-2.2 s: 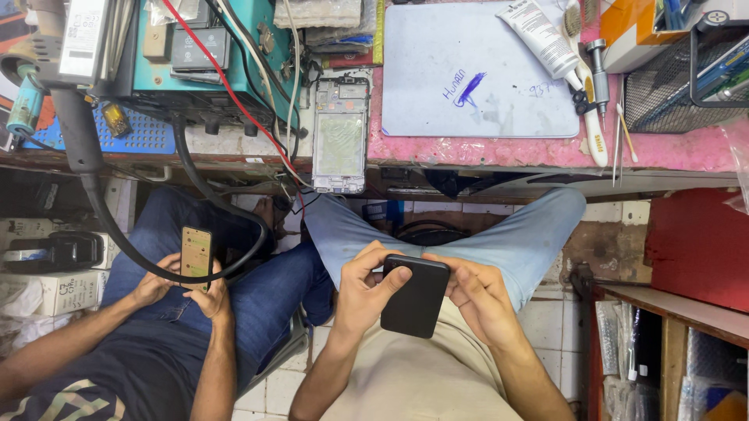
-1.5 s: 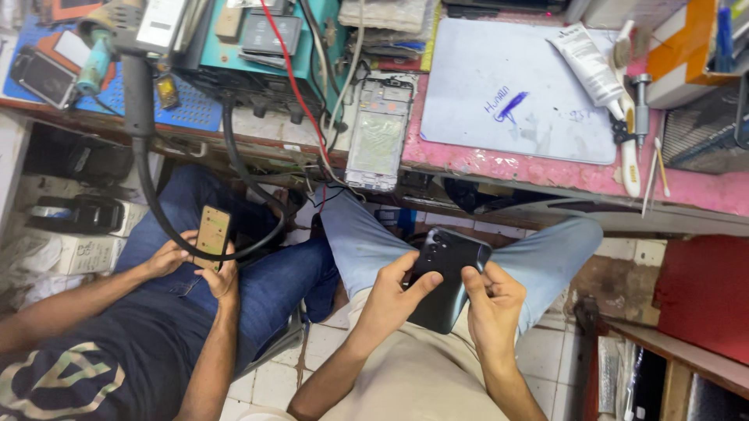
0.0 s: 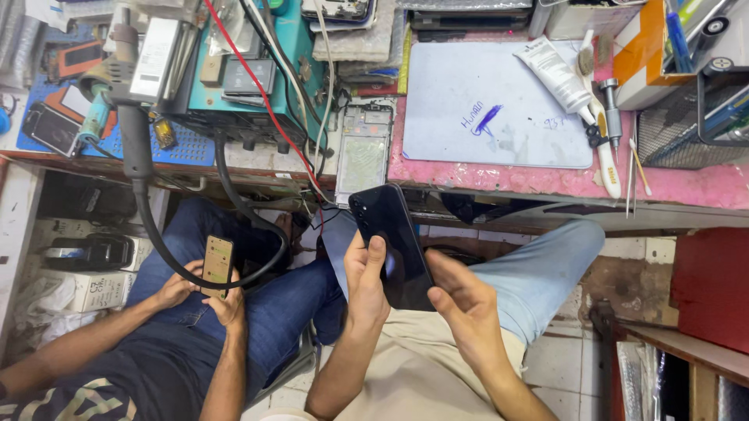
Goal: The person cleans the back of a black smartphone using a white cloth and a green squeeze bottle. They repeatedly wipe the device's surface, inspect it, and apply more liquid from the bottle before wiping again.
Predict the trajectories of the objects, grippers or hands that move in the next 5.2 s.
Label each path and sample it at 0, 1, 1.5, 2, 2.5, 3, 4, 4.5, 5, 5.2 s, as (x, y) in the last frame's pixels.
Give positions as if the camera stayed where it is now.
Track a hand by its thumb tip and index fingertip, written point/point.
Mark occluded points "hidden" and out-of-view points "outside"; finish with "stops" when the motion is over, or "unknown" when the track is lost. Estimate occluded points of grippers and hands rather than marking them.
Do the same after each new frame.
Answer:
black smartphone: (393, 248) (382, 247) (377, 245) (419, 254) (475, 237) (430, 270) (456, 283) (457, 255) (452, 256) (445, 261)
left hand: (378, 243)/(387, 220) (362, 240)/(371, 223) (357, 243)/(366, 227) (413, 250)/(412, 236) (437, 265)/(425, 248) (436, 282)/(423, 238) (448, 307)/(439, 246) (425, 262)/(434, 236) (433, 281)/(428, 241) (426, 259)/(419, 222)
right hand: (427, 289)/(433, 246) (447, 260)/(415, 262) (433, 286)/(425, 274) (462, 272)/(458, 241) (505, 249)/(502, 217) (459, 281)/(462, 257) (483, 249)/(471, 228) (461, 254)/(457, 229) (456, 255)/(459, 222) (445, 265)/(458, 225)

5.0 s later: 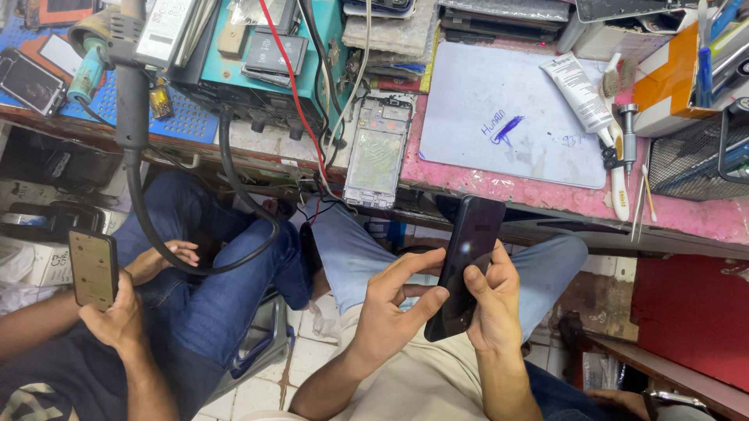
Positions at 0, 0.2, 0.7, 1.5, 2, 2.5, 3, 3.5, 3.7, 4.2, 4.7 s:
black smartphone: (466, 268) (459, 272) (443, 281) (505, 166) (513, 121) (509, 130) (509, 124) stops
left hand: (447, 292)/(444, 251) (443, 270)/(438, 231) (418, 216)/(413, 229) (461, 154)/(456, 124) (474, 107)/(460, 73) (465, 117)/(457, 91) (488, 146)/(507, 126) (501, 162)/(507, 127) (506, 165)/(519, 126) (518, 180)/(527, 127) (524, 160)/(529, 125)
right hand: (470, 268)/(472, 233) (459, 277)/(472, 237) (435, 289)/(459, 256) (552, 158)/(571, 136) (555, 116)/(590, 90) (546, 120)/(565, 113) (543, 142)/(526, 127) (544, 159)/(532, 149) (545, 161)/(534, 148) (549, 160)/(541, 133) (549, 161)/(545, 126)

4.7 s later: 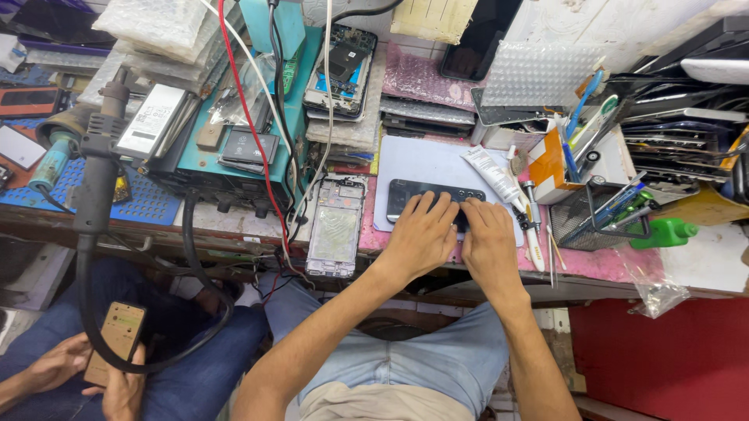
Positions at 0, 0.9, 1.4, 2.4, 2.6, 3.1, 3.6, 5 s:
left hand: (452, 232)/(451, 205) (457, 197)/(459, 197) (472, 197)/(473, 195) (455, 197)/(456, 190) (443, 219)/(442, 210) (467, 242)/(453, 208) (455, 222)/(446, 184) (66, 149)/(60, 140)
right hand: (471, 232)/(463, 205) (486, 214)/(484, 205) (495, 221)/(485, 201) (492, 224)/(480, 206) (489, 221)/(478, 206) (479, 226)/(461, 204) (467, 203)/(459, 184) (463, 254)/(463, 220)

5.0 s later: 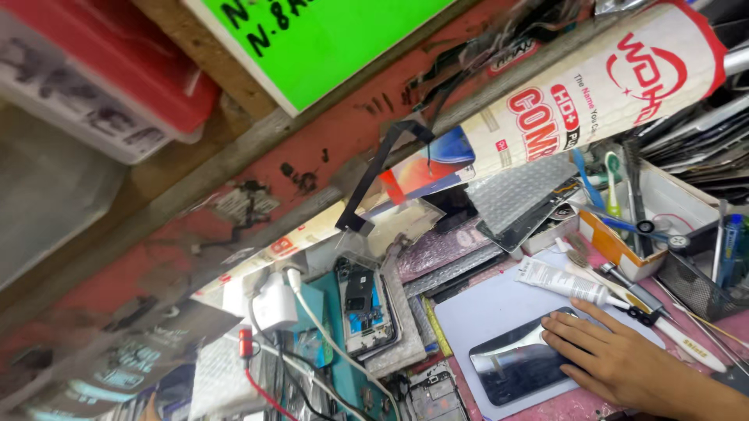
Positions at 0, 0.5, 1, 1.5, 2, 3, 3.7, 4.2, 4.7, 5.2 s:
right hand: (564, 370)/(546, 331) (529, 351)/(517, 315) (519, 347)/(505, 312) (533, 398)/(527, 362) outside outside outside outside outside outside/(649, 419)

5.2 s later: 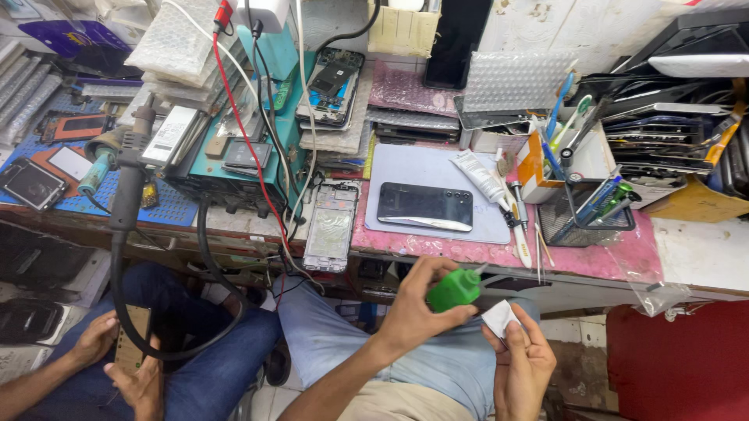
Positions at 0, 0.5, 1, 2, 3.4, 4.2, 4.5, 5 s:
white cloth: (500, 317) (458, 302) (455, 301) (471, 306) (447, 193) (455, 191) (458, 219) (461, 200)
green squeeze bottle: (454, 289) (394, 298) (402, 298) (408, 302) (399, 150) stops
left hand: (471, 313)/(456, 270) (402, 316)/(409, 286) (409, 316)/(420, 291) (413, 316)/(418, 281) (409, 225)/(409, 201) (411, 227)/(410, 203) (408, 227)/(397, 182) (408, 232)/(397, 179)
right hand: (513, 324)/(512, 307) (473, 307)/(470, 291) (469, 304)/(469, 288) (486, 307)/(476, 290) (429, 222)/(448, 187) (429, 224)/(464, 191) (425, 255)/(460, 213) (428, 240)/(464, 205)

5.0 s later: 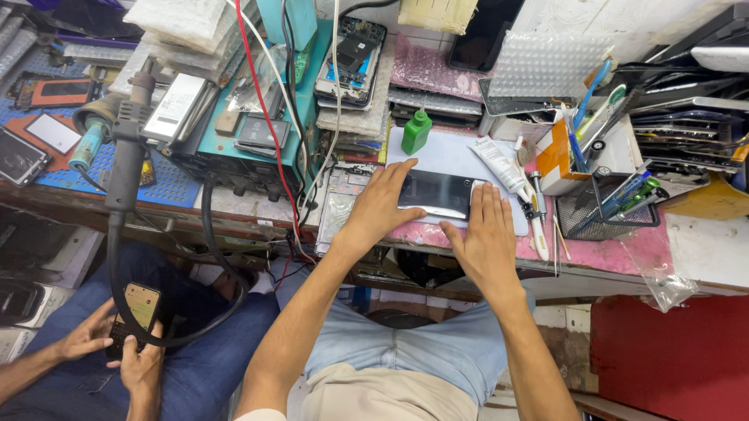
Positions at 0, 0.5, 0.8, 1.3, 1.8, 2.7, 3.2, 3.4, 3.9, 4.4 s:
white cloth: (479, 185) (453, 179) (425, 195) (403, 191) (401, 190) (412, 199) (397, 196) (424, 203) (458, 188) (463, 173)
left hand: (422, 217)/(412, 160) (402, 213)/(403, 149) (393, 210)/(405, 153) (379, 195)/(404, 154) (375, 187)/(404, 151) (374, 185)/(404, 150) (390, 179)/(407, 150) (389, 177)/(406, 149) (402, 204)/(408, 168) (407, 211)/(408, 183)
right hand: (443, 225)/(480, 189) (424, 223)/(456, 177) (392, 251)/(425, 198) (367, 247)/(401, 194) (366, 249)/(397, 195) (385, 256)/(407, 202) (393, 259)/(395, 202) (421, 261)/(421, 206) (442, 241)/(458, 187) (446, 215)/(464, 168)

